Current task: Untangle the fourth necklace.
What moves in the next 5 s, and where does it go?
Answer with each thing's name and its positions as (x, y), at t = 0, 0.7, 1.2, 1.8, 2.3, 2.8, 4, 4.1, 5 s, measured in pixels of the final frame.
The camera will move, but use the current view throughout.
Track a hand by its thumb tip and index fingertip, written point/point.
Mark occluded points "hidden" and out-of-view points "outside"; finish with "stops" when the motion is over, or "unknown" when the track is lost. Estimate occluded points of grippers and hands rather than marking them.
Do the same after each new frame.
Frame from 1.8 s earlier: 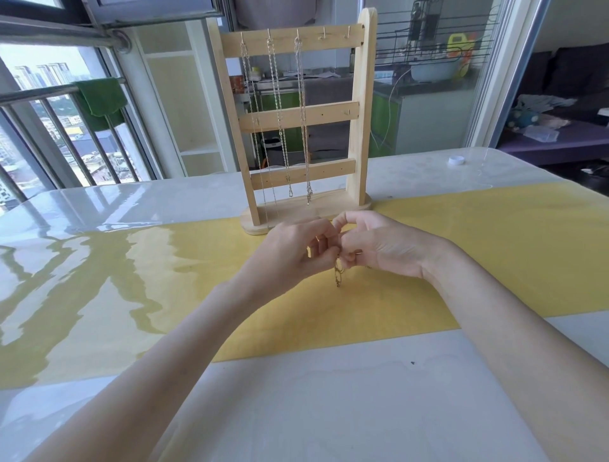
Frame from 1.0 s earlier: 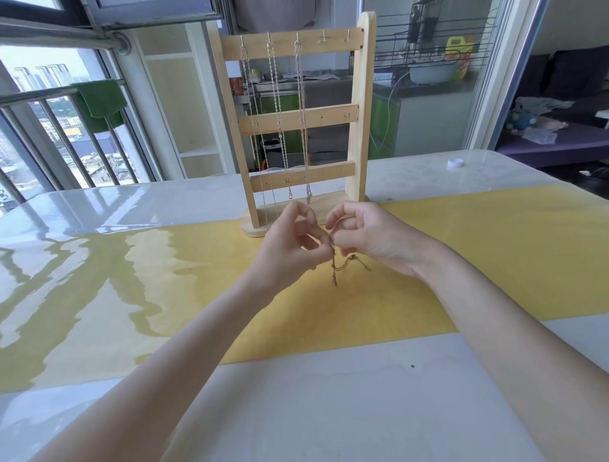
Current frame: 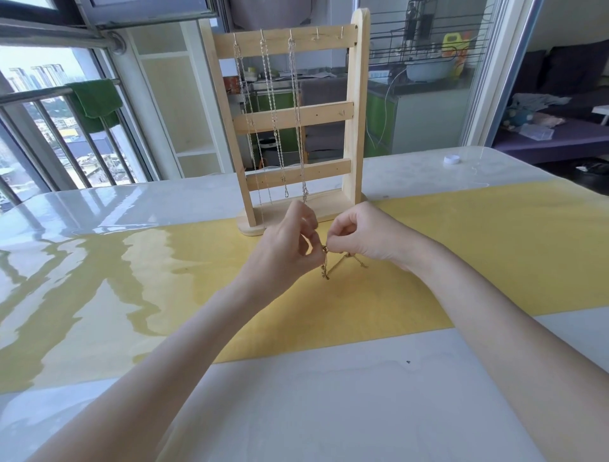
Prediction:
thin gold chain necklace: (326, 262) (322, 256) (329, 256) (328, 249) (326, 259) (323, 266) (324, 253) (322, 254) (320, 247)
left hand: (316, 246)/(311, 228) (320, 240)/(318, 246) (320, 242)/(315, 245) (319, 240)/(317, 244) (315, 236)/(313, 235) (311, 248)/(313, 238) (315, 227)/(316, 230) (315, 225)/(313, 230) (308, 232)/(306, 233)
right hand: (321, 248)/(325, 253) (325, 248)/(317, 243) (329, 236)/(330, 244) (325, 234)/(329, 232) (317, 251)/(313, 249) (315, 243)/(316, 249) (320, 235)/(328, 241) (318, 238)/(319, 243) (322, 231)/(323, 239)

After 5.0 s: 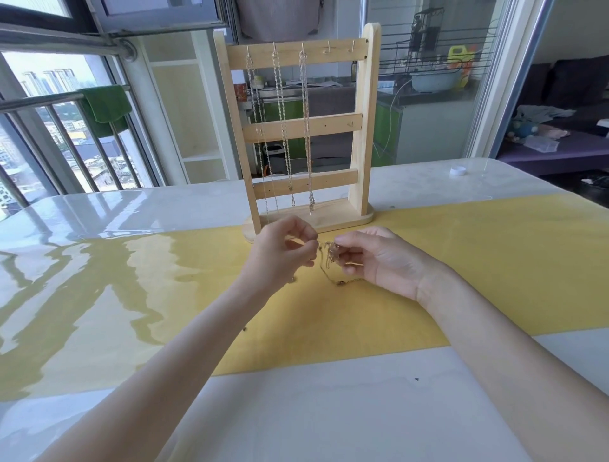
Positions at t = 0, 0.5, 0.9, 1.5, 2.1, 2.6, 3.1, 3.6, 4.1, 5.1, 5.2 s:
thin gold chain necklace: (327, 257) (326, 258) (337, 264) (326, 243) (341, 246) (335, 262) (324, 267) (331, 286) (332, 268) (330, 263) (328, 264)
left hand: (315, 242)/(314, 242) (323, 241)/(322, 239) (322, 238)/(323, 243) (316, 221)/(317, 229) (321, 224)/(322, 231) (326, 237)/(325, 245) (322, 241)/(312, 259) (327, 256)/(323, 255) (325, 247)/(318, 250) (326, 234)/(329, 244) (327, 238)/(329, 249)
right hand: (330, 241)/(331, 249) (332, 228)/(327, 234) (327, 244)/(326, 246) (333, 238)/(327, 241) (330, 232)/(335, 240) (325, 230)/(330, 242) (320, 245)/(321, 248) (327, 252)/(335, 254) (326, 235)/(342, 231) (326, 228)/(340, 214) (324, 231)/(339, 215)

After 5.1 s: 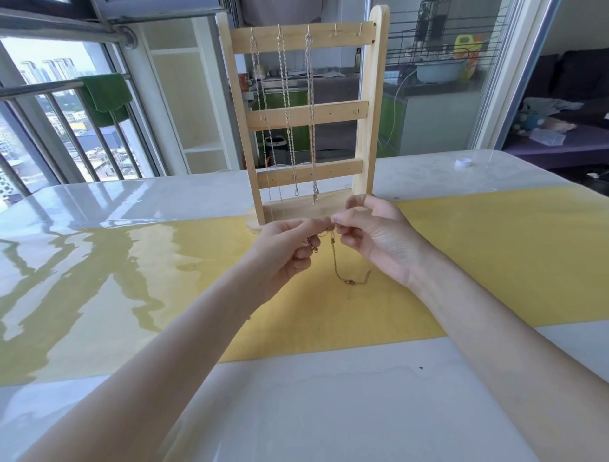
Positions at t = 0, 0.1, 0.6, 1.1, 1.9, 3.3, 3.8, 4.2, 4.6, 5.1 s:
thin gold chain necklace: (334, 253) (332, 254) (327, 271) (339, 277) (337, 260) (331, 256) (339, 251) (331, 250) (330, 254) (330, 265)
left hand: (331, 224)/(334, 234) (332, 228)/(334, 239) (330, 236)/(329, 249) (336, 254)/(332, 266) (323, 239)/(323, 244) (326, 248)/(322, 253) (323, 250)/(322, 255) (316, 236)/(316, 241) (325, 235)/(321, 237) (328, 251)/(316, 248)
right hand: (331, 217)/(345, 204) (328, 221)/(344, 205) (330, 240)/(335, 226) (337, 268)/(331, 265) (334, 235)/(343, 232) (339, 229)/(342, 237) (346, 224)/(349, 226) (334, 226)/(337, 215) (334, 254)/(333, 233) (340, 270)/(339, 253)

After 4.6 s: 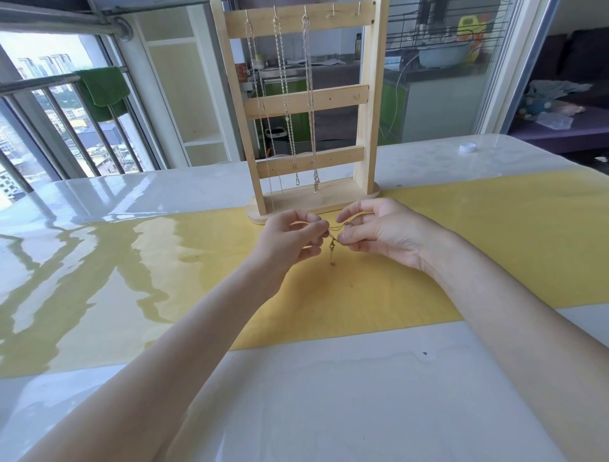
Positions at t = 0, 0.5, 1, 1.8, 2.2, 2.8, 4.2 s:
thin gold chain necklace: (332, 243) (332, 254) (336, 246) (335, 239) (333, 241) (334, 250) (343, 226)
left hand: (326, 223)/(322, 225) (330, 240)/(317, 236) (328, 248)/(329, 244) (331, 240)/(319, 229) (318, 239)/(310, 225) (327, 253)/(330, 232) (331, 230)/(338, 236)
right hand: (336, 243)/(334, 221) (342, 259)/(340, 242) (340, 227)/(344, 214) (328, 215)/(334, 201) (340, 230)/(338, 221) (332, 229)/(329, 228) (349, 198)/(347, 196)

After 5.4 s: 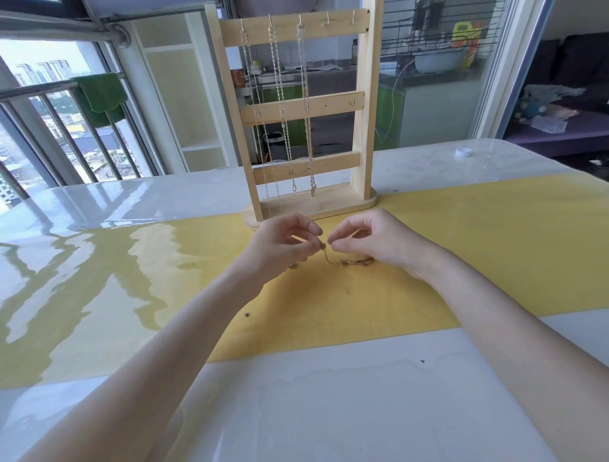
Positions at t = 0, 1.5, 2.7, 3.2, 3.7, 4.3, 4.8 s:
thin gold chain necklace: (330, 259) (341, 259) (329, 260) (326, 252) (329, 247) (332, 251) (347, 264)
left hand: (320, 243)/(322, 236) (336, 247)/(335, 256) (324, 246)/(320, 236) (323, 234)/(310, 224) (302, 224)/(301, 222) (300, 223)/(303, 224) (348, 254)/(347, 257)
right hand: (328, 245)/(326, 241) (332, 243)/(333, 251) (325, 259)/(330, 253) (322, 239)/(329, 238) (333, 231)/(341, 225) (336, 232)/(343, 226) (331, 234)/(341, 227)

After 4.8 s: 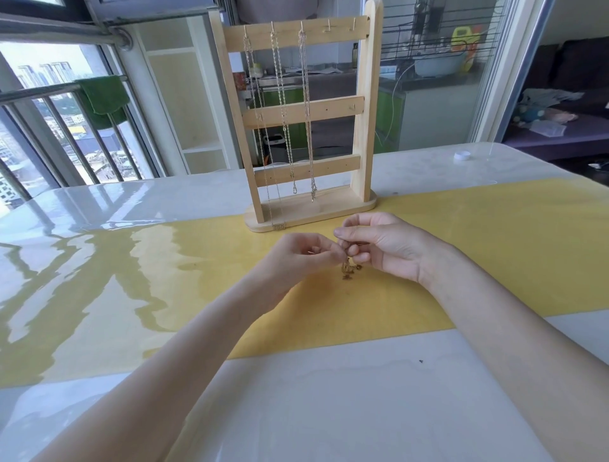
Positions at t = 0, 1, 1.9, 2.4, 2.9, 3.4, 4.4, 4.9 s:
thin gold chain necklace: (347, 266) (333, 259) (331, 258) (349, 263) (340, 258) (328, 240) (346, 259) (328, 258)
left hand: (348, 256)/(347, 260) (322, 240)/(323, 239) (327, 239)/(324, 238) (337, 243)/(336, 251) (307, 198)/(324, 195) (287, 181)/(293, 180) (329, 245)/(335, 242) (312, 241)/(315, 247)
right hand: (331, 236)/(342, 230) (329, 253)/(335, 251) (330, 236)/(334, 237) (339, 224)/(343, 225) (335, 231)/(338, 230) (331, 237)/(335, 242) (327, 242)/(326, 244) (332, 246)/(328, 245)

